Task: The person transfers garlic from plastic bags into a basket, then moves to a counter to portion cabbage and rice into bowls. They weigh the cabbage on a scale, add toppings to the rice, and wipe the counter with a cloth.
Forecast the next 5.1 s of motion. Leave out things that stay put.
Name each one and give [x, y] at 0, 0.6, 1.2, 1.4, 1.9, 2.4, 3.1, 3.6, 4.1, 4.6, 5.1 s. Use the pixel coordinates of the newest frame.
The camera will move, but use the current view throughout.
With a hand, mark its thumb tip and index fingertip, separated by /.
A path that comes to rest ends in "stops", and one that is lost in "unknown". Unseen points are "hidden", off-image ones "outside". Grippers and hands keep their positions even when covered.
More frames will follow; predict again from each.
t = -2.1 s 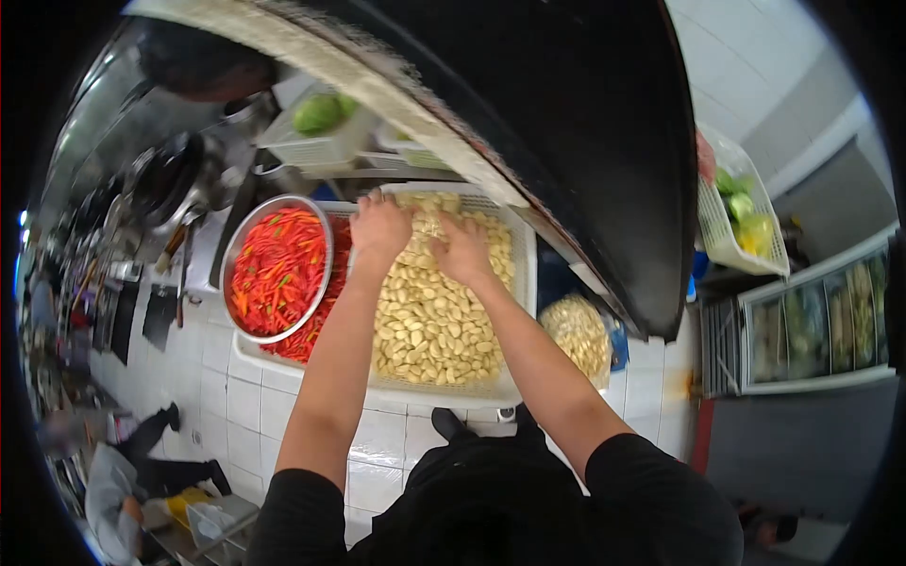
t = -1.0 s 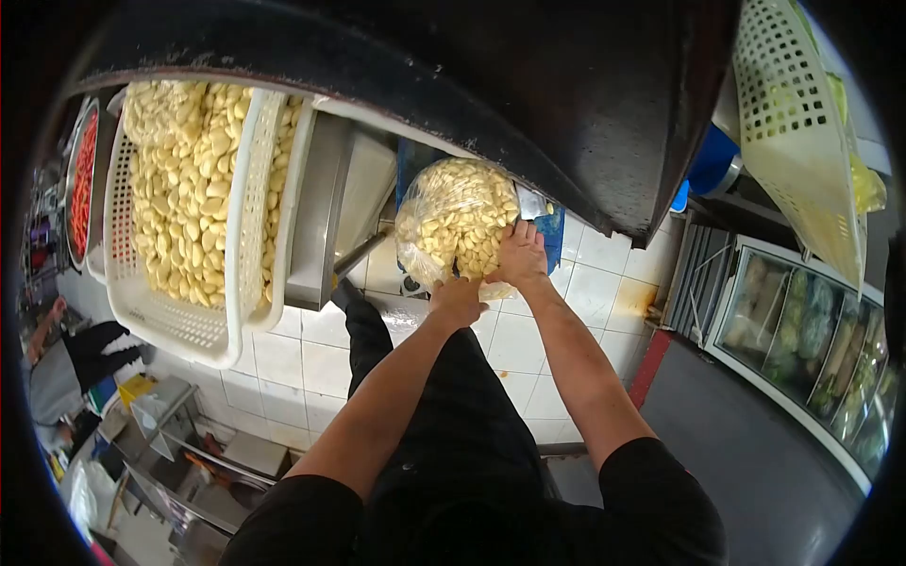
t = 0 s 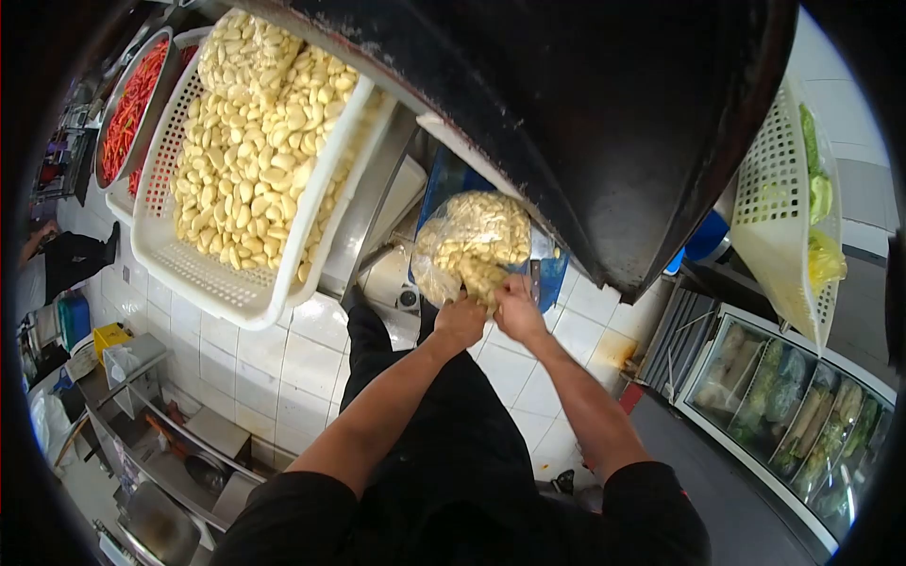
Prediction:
small clear plastic garlic bag: [484, 279] [477, 258] [306, 301] [70, 263] [154, 225] [177, 179] [176, 170] [118, 193] [124, 176] [107, 158] [123, 160]
large clear plastic sack of garlic: [469, 248] [463, 252] [324, 314] stops
left hand: [479, 318]/[477, 311] [468, 326]/[465, 312] [238, 277]/[296, 212] [50, 270]/[55, 211] [156, 226]/[154, 193] [160, 242]/[151, 167] [143, 152]/[157, 134] [103, 159]/[101, 156] [103, 150]/[101, 151] [98, 128]/[109, 112] [91, 124]/[110, 116]
right hand: [502, 311]/[501, 297] [506, 281]/[516, 275] [389, 391]/[419, 387] [104, 270]/[83, 244] [154, 213]/[160, 196] [224, 188]/[247, 138] [202, 159]/[245, 110] [141, 178]/[139, 160] [151, 144]/[157, 145] [168, 130]/[172, 97] [179, 152]/[181, 142]

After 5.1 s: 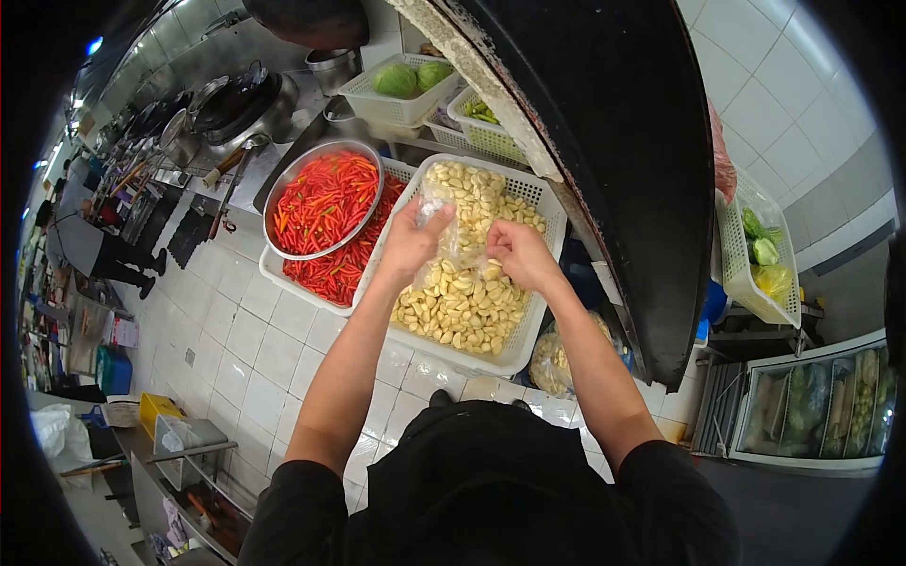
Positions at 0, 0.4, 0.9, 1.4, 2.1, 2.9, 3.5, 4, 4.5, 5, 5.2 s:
small clear plastic garlic bag: [450, 241] [459, 249] [469, 273] [464, 260] [438, 259] [452, 272] [461, 269] [470, 261] [404, 215] [332, 200] [332, 200]
left hand: [450, 203]/[451, 207] [464, 226]/[464, 229] [476, 266]/[467, 258] [458, 232]/[462, 236] [413, 219]/[418, 219] [463, 261]/[467, 245] [479, 263]/[479, 259] [477, 264]/[475, 261] [425, 205]/[419, 206] [517, 254]/[515, 241] [600, 358]/[600, 353]
right hand: [490, 254]/[490, 249] [474, 242]/[478, 237] [479, 254]/[478, 255] [482, 259]/[486, 247] [486, 283]/[489, 281] [487, 261]/[489, 260] [486, 261]/[486, 261] [488, 260]/[486, 258] [522, 241]/[520, 232] [593, 360]/[593, 360] [592, 340]/[608, 340]

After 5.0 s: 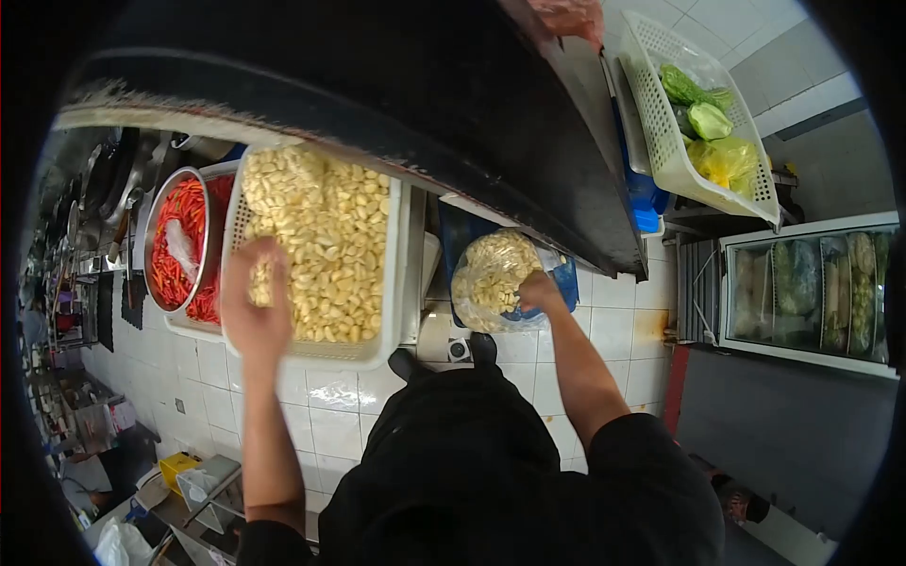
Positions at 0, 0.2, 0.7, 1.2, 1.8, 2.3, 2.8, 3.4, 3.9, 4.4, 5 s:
small clear plastic garlic bag: hidden [505, 262] [504, 263] [516, 270] [517, 287] [517, 268] [477, 280] [270, 286] [273, 285] [309, 289] [292, 289]
large clear plastic sack of garlic: [497, 280] [497, 280] [497, 280] [511, 279] [527, 271] [416, 362] stops
left hand: [283, 262]/[273, 248] [486, 316]/[485, 309] [498, 299]/[494, 273] [505, 292]/[494, 274] [490, 280]/[491, 267] [493, 272]/[489, 259] [463, 306]/[417, 270] [247, 269]/[233, 257] [244, 272]/[234, 257] [288, 306]/[282, 284] [280, 344]/[251, 273]
right hand: [516, 290]/[518, 288] [510, 267]/[533, 258] [507, 267]/[526, 253] [530, 276]/[538, 268] [539, 294]/[540, 282] [541, 273]/[541, 258] [527, 271]/[517, 233] [276, 323]/[252, 271] [285, 320]/[283, 285] [342, 279]/[336, 274] [333, 309]/[313, 247]

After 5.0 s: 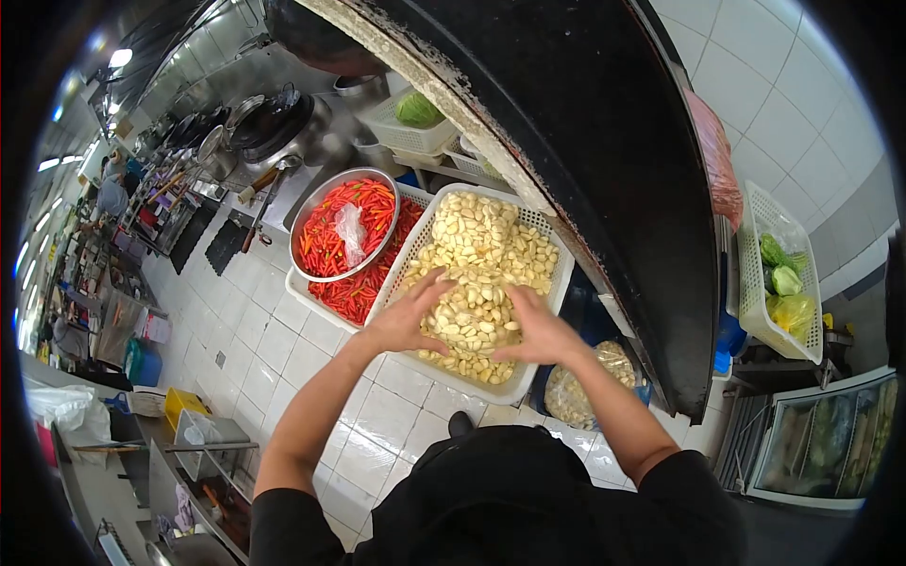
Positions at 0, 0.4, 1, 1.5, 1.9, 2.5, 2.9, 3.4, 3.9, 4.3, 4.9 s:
small clear plastic garlic bag: [471, 314] [478, 297] [486, 289] [482, 282] [481, 269] [474, 275] [480, 271] [484, 259] [468, 262] stops
left hand: [446, 351]/[453, 285] [481, 306]/[463, 260] [470, 254]/[464, 251] [457, 242]/[458, 238] [451, 235]/[448, 236] [461, 254]/[453, 251] [470, 267]/[464, 249] [462, 254]/[469, 249] [450, 257]/[458, 257] [450, 266]/[460, 270] [460, 287]/[461, 277]
right hand: [504, 343]/[507, 291] [478, 319]/[485, 282] [529, 285]/[529, 278] [522, 266]/[520, 264] [517, 263]/[520, 263] [501, 247]/[503, 244] [495, 236]/[499, 233] [491, 276]/[495, 263] [477, 292]/[478, 284] [473, 290]/[481, 289] [472, 278]/[477, 275]

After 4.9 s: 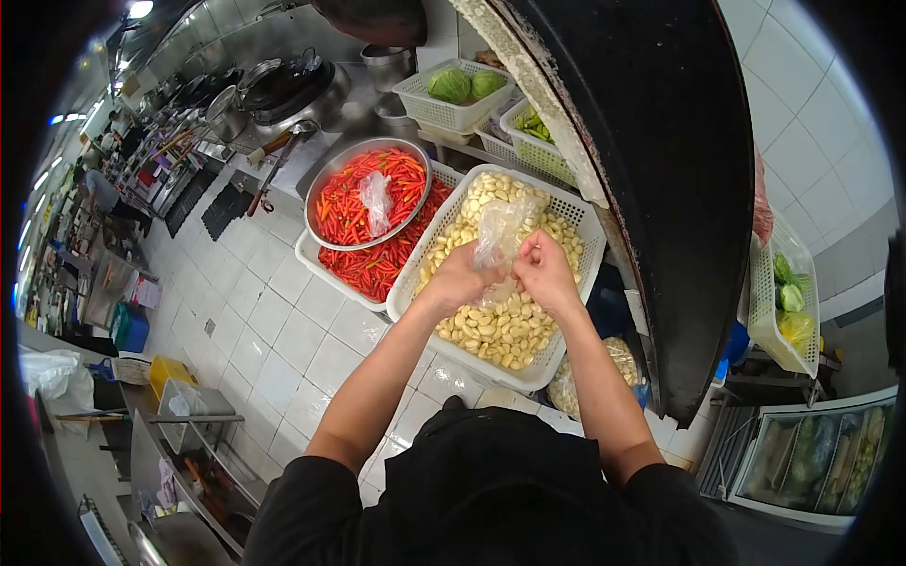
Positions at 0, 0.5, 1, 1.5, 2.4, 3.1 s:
small clear plastic garlic bag: [501, 243] [505, 263] [506, 257] [409, 186] [390, 188] [390, 188]
left hand: [507, 267]/[505, 257] [511, 281]/[504, 281] [517, 286]/[515, 277] [442, 207]/[431, 209] [430, 454]/[424, 455] [448, 526]/[443, 537]
right hand: [515, 259]/[521, 257] [520, 279]/[522, 275] [521, 289]/[522, 283] [596, 293]/[593, 288] [618, 368]/[637, 366] [541, 436]/[534, 425]

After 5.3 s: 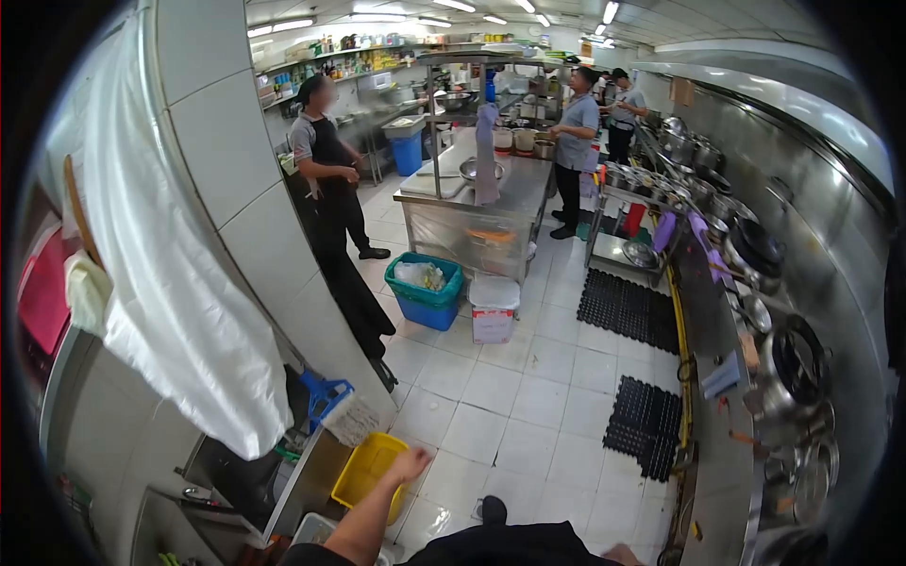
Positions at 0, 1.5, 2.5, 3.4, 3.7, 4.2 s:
left hand: [431, 459]/[425, 460] [405, 143]/[408, 142] [377, 157]/[379, 161] [439, 129]/[440, 133] [463, 76]/[466, 78] [477, 65]/[480, 66]
right hand: [594, 554]/[606, 555] [447, 145]/[454, 144] [407, 128]/[404, 128] [462, 121]/[465, 121] [469, 71]/[474, 70] [477, 70]/[479, 69]

